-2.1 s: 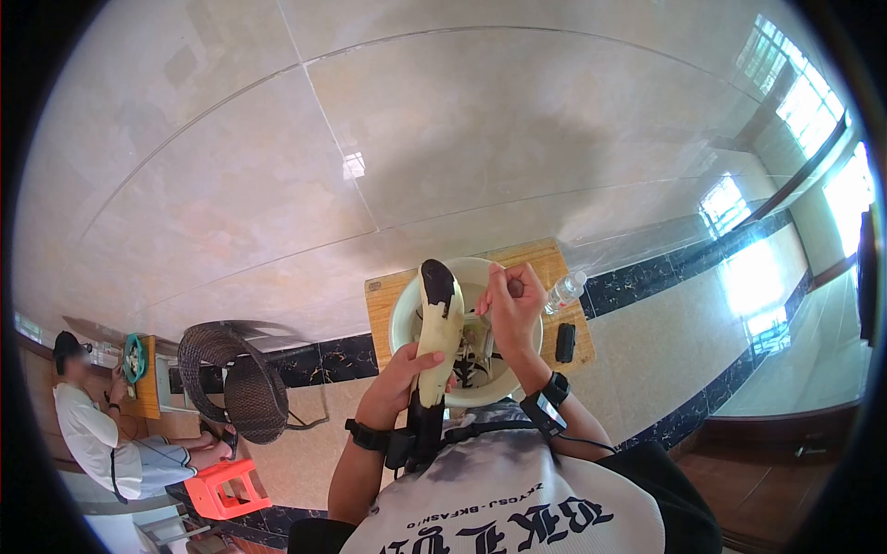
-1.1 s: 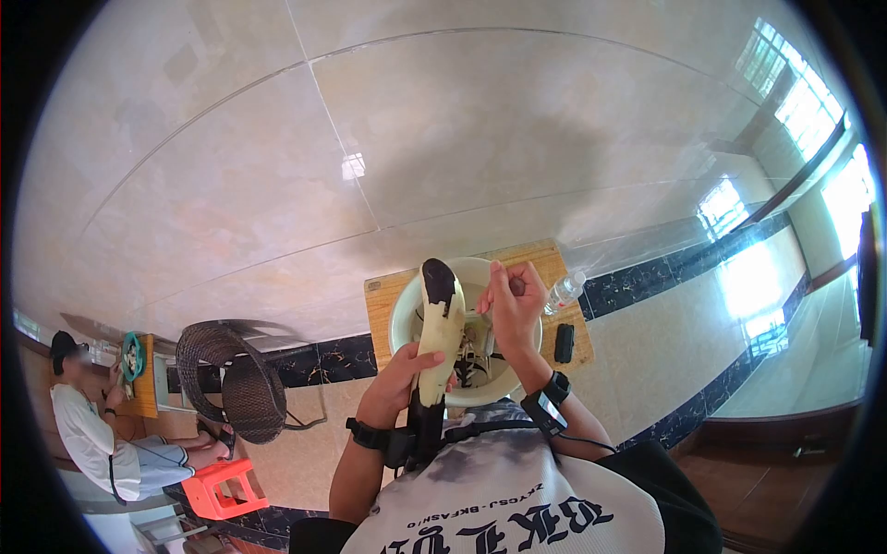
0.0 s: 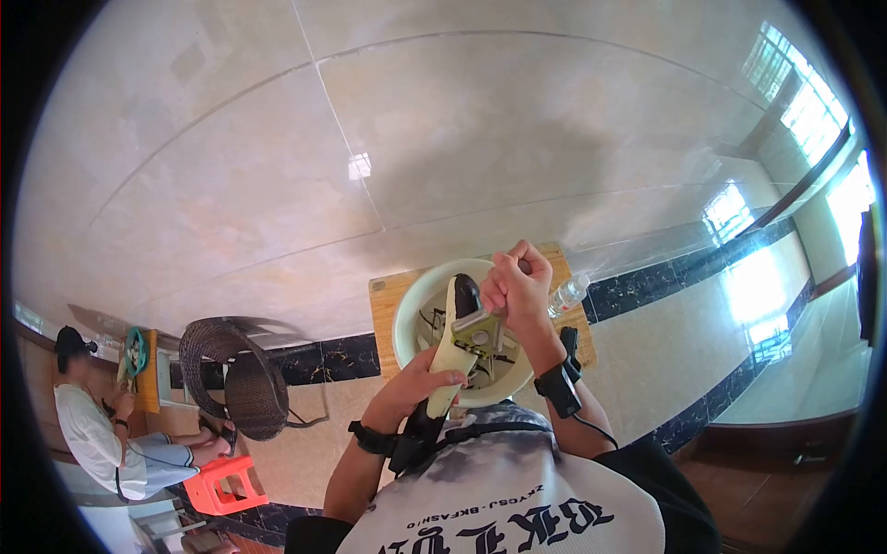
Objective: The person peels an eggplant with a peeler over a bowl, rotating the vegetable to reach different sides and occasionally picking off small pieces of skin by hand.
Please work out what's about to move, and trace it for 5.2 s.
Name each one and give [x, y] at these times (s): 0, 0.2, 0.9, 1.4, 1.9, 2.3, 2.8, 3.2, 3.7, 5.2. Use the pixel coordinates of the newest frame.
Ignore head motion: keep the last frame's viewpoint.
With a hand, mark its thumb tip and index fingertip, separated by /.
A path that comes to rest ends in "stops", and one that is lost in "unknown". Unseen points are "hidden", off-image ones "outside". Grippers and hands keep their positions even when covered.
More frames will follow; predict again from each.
green and clear peeler: [489, 317] [494, 316] [502, 308] [504, 298] [518, 296] [488, 323] [510, 301] [487, 322] stops
left hand: [464, 376]/[467, 360] [461, 380]/[464, 363] [451, 376]/[454, 361] [454, 389]/[459, 370] [449, 372]/[451, 365] [456, 382]/[459, 372] [455, 392]/[460, 377] [453, 385]/[460, 369] [450, 388]/[457, 366] [453, 399]/[460, 371]
right hand: [497, 254]/[510, 269] [502, 256]/[513, 270] [513, 246]/[526, 263] [517, 245]/[528, 255] [539, 236]/[552, 251] [493, 266]/[509, 278] [524, 241]/[537, 257] [498, 264]/[516, 279] [492, 267]/[509, 278] [491, 263]/[508, 277]

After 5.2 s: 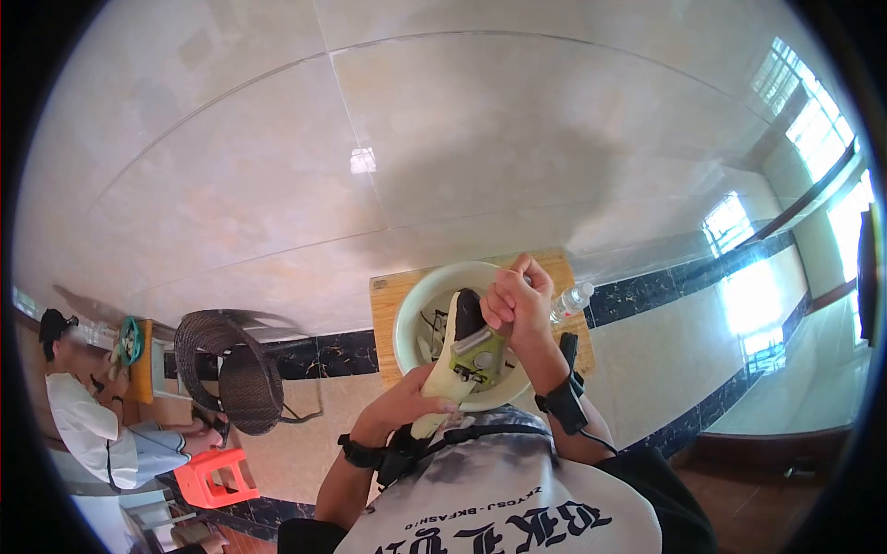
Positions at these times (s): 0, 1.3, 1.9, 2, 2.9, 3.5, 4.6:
partly peeled eggplant: [446, 379] [450, 384] [456, 394] [461, 399] [438, 350] [445, 347] [437, 343]
green and clear peeler: [492, 334] [530, 304] [514, 326] [530, 306] [494, 317] [500, 318] [471, 301]
left hand: [456, 405]/[464, 376] [457, 413]/[459, 374] [462, 425]/[462, 368] [463, 431]/[462, 376] [449, 367]/[456, 342] [450, 367]/[461, 334] [446, 359]/[453, 330]
right hand: [502, 270]/[518, 284] [554, 248]/[567, 268] [523, 266]/[537, 274] [543, 251]/[556, 261] [522, 299]/[529, 270] [522, 300]/[523, 272] [471, 344]/[472, 320]

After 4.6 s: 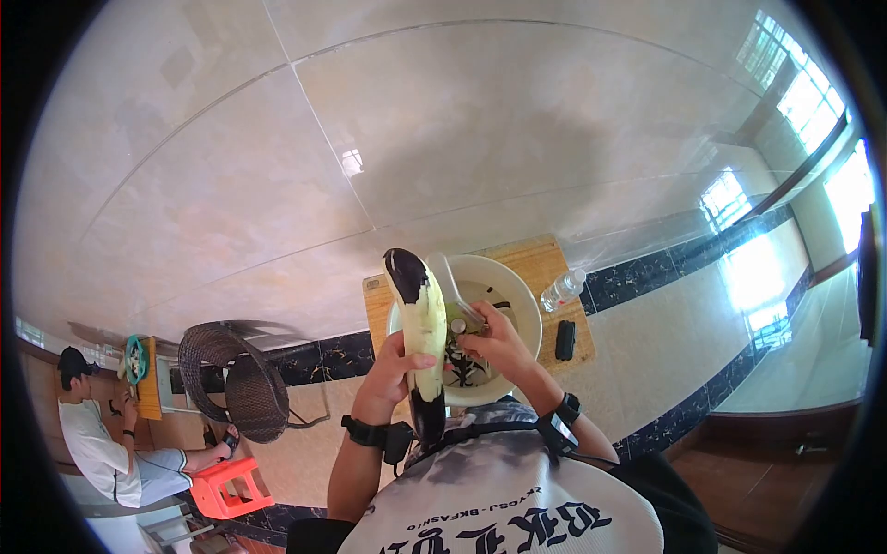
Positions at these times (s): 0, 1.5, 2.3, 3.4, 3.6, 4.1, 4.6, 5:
green and clear peeler: [456, 298] [453, 296] [453, 293] [446, 290] [447, 290] [447, 290] [445, 289] [438, 288]
right hand: [459, 341]/[459, 316] [467, 340]/[460, 327] [471, 338]/[466, 332] [464, 330]/[458, 329] [462, 328]/[458, 328] [465, 327]/[462, 330] stops

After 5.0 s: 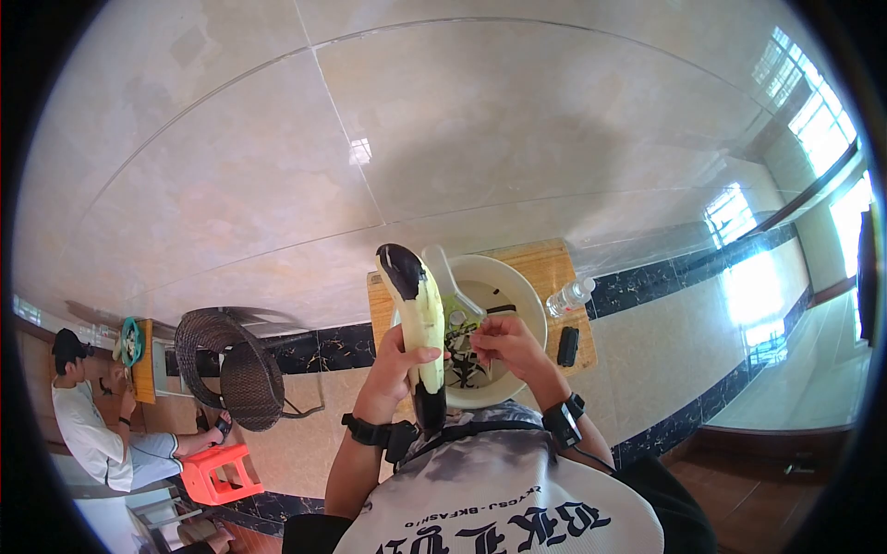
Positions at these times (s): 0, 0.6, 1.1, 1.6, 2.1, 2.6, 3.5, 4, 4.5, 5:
partly peeled eggplant: [423, 337] [423, 337] [423, 337] [429, 341] [424, 341] [432, 342] [415, 344] [441, 350] [434, 350] [429, 352]
green and clear peeler: [449, 291] [451, 291] [454, 297] [457, 307] [452, 301] [479, 318] [479, 312] [476, 324] [468, 320] [465, 323]
left hand: [437, 351]/[439, 323] [436, 354]/[437, 322] [433, 357]/[435, 321] [440, 361]/[443, 325] [435, 359]/[440, 321] [441, 365]/[448, 332] [420, 352]/[433, 322] [444, 371]/[457, 342] [436, 372]/[451, 343] [431, 372]/[444, 344]
right hand: [473, 334]/[474, 337] [459, 337]/[453, 325] [459, 338]/[457, 329] [458, 339]/[458, 341] [478, 328]/[477, 324] [474, 296]/[481, 298] [487, 268]/[477, 268] [479, 283]/[470, 287] [484, 304]/[480, 302] [500, 326]/[487, 307]

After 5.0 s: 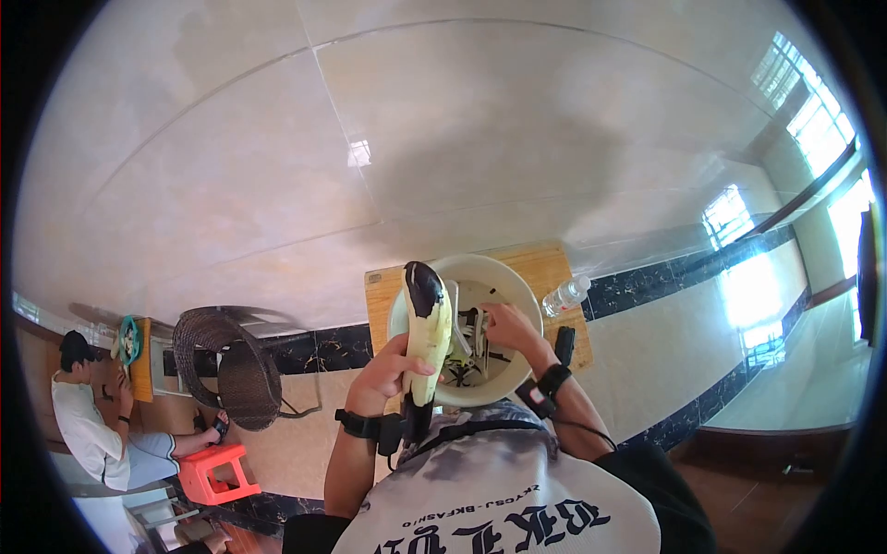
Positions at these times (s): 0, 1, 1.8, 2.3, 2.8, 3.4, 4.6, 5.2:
partly peeled eggplant: [427, 349] [419, 354] [443, 362] [441, 360] [440, 369] [453, 385] [432, 360] [427, 363]
green and clear peeler: [463, 321] [492, 311] [482, 330] [520, 289] [488, 326] [521, 297] [493, 320] [491, 321]
left hand: [429, 369]/[442, 342] [426, 358]/[437, 342] [455, 377]/[460, 340] [451, 381]/[453, 345] [458, 387]/[457, 340] [460, 417]/[463, 363] [444, 386]/[453, 356] [438, 386]/[443, 354]
right hand: [497, 324]/[485, 306] [503, 277]/[502, 272] [483, 283]/[496, 295] [542, 248]/[551, 260] [492, 279]/[504, 288] [535, 258]/[542, 268] [510, 271]/[511, 285] [510, 274]/[511, 284]

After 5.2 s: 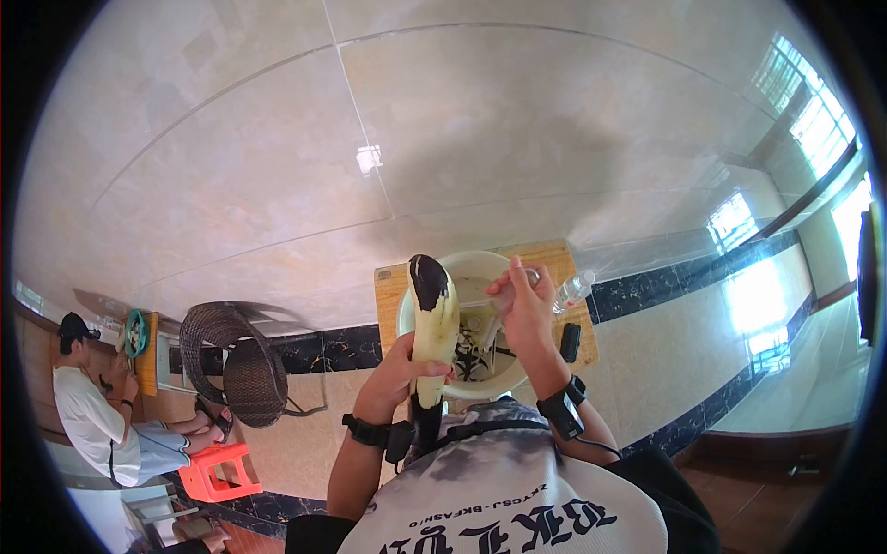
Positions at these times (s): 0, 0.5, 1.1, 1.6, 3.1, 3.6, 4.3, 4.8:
partly peeled eggplant: [435, 346] [441, 344] [421, 343] stops
left hand: [446, 369]/[451, 339] [455, 369]/[457, 345] [434, 370]/[446, 327] stops
right hand: [516, 261]/[517, 271] [491, 274]/[493, 281] [521, 259]/[518, 267] [524, 261]/[522, 267] [510, 265]/[509, 267] [509, 262]/[508, 265] stops

